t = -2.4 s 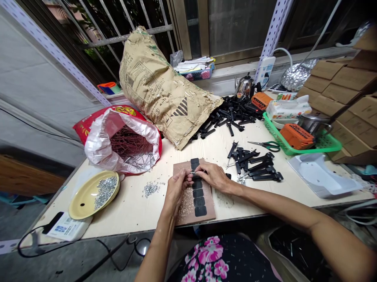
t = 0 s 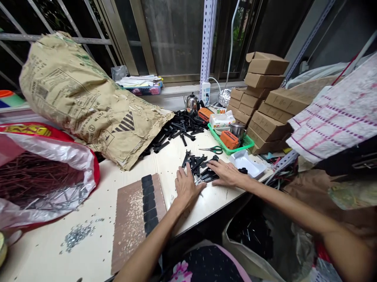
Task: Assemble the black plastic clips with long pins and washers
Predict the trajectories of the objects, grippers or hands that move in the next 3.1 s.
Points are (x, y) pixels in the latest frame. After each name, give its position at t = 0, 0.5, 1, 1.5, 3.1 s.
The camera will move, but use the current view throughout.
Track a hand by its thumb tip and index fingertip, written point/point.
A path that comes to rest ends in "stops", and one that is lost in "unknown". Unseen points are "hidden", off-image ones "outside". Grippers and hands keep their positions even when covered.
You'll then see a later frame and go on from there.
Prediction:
bunch of assembled black clips with pins: (193, 162) (191, 161) (189, 159) (198, 153) hidden
bunch of assembled black clips with pins: (210, 172) (209, 172) (215, 167) (258, 176) hidden
left hand: (203, 181)/(186, 163) (182, 173)/(183, 170) (178, 173)/(179, 173) (192, 172)/(194, 179) (221, 237)/(226, 231)
right hand: (214, 183)/(207, 167) (206, 181)/(204, 169) (209, 175)/(205, 170) (245, 171)/(246, 162) (184, 162)/(181, 161)

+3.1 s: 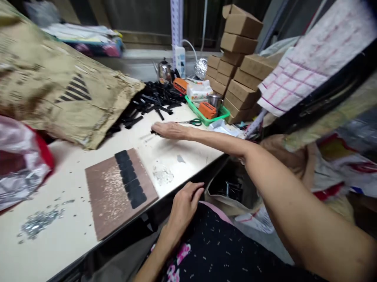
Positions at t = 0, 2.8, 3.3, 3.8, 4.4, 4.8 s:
handful of black plastic clips: hidden (83, 153) (105, 148) (105, 162) (106, 167) (92, 168)
left hand: (201, 190)/(205, 186) (105, 150)/(109, 153) (125, 150)/(127, 151) (120, 156)/(124, 158) (123, 163)/(121, 155) (108, 160)/(112, 158)
right hand: (161, 134)/(157, 135) (142, 136)/(147, 133) (142, 137)/(145, 137) (163, 141)/(163, 142) (153, 137)/(147, 137) (114, 168)/(109, 166)

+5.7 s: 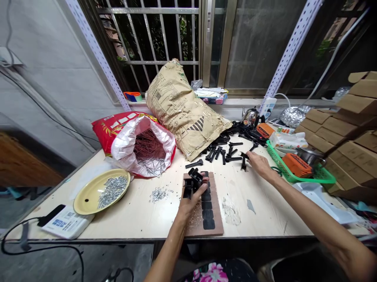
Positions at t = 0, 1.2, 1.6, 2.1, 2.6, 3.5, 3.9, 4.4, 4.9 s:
handful of black plastic clips: (194, 183) (135, 196) (139, 192) (134, 194) (133, 190) (151, 196) (154, 200) (148, 196) hidden
left hand: (207, 184)/(204, 174) (147, 193)/(147, 190) (150, 192)/(150, 189) (145, 191)/(144, 188) (147, 189)/(145, 186) (151, 204)/(154, 198) (152, 209)/(153, 203) (150, 200)/(150, 193) unknown
right hand: (248, 160)/(247, 160) (153, 160)/(152, 150) (147, 170)/(146, 169) (161, 170)/(161, 171) (176, 171)/(173, 172) (152, 173)/(154, 172) (146, 183)/(149, 181) (133, 180)/(139, 181) (148, 160)/(152, 163)

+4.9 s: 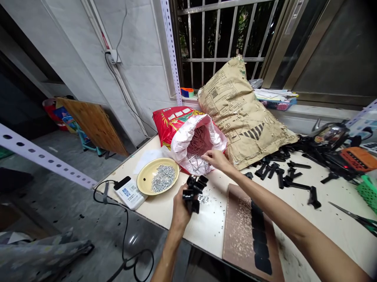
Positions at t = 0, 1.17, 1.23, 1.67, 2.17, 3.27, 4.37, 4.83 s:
handful of black plastic clips: hidden (187, 180) (186, 180) (186, 181) (184, 183) (190, 183) (201, 183) (205, 178)
right hand: (201, 157)/(203, 161) (197, 158)/(197, 161) (198, 156)/(196, 159) (200, 165)/(201, 167) (199, 152)/(199, 154) (198, 152)/(195, 152) (204, 164)/(205, 156) (223, 169)/(217, 167)

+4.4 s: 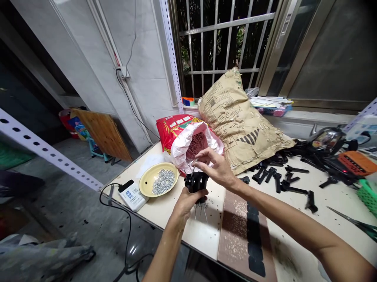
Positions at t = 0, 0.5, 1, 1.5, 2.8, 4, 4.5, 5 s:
handful of black plastic clips: (197, 184) (199, 179) (207, 183) (205, 176) (218, 167) (259, 184) (265, 212) (250, 176)
left hand: (209, 191)/(204, 186) (210, 190)/(207, 189) (221, 192)/(216, 189) (222, 187)/(217, 183) (229, 179)/(226, 176) (264, 185)/(277, 168) (267, 217)/(281, 197) (212, 192)/(212, 196)
right hand: (197, 165)/(198, 158) (213, 169)/(207, 167) (213, 176)/(203, 176) (221, 178)/(219, 187) (233, 159)/(221, 160) (268, 174)/(263, 183) (263, 192)/(255, 193) (248, 192)/(240, 187)

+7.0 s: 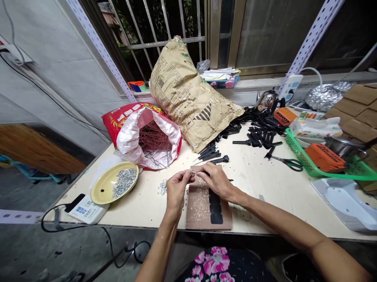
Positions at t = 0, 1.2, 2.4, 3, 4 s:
black plastic clip with pin: (215, 175) (249, 169) (263, 175) (238, 182) (238, 182)
black plastic clip with pin: (219, 161) (219, 161) (219, 161) (217, 157) (206, 176)
left hand: (191, 173)/(193, 172) (198, 182)/(198, 176) (198, 183)/(199, 178) (165, 183)/(168, 181) (178, 177)/(179, 176)
right hand: (199, 173)/(197, 173) (220, 174)/(219, 182) (231, 172)/(233, 173) (206, 158)/(207, 160) (189, 178)/(187, 177)

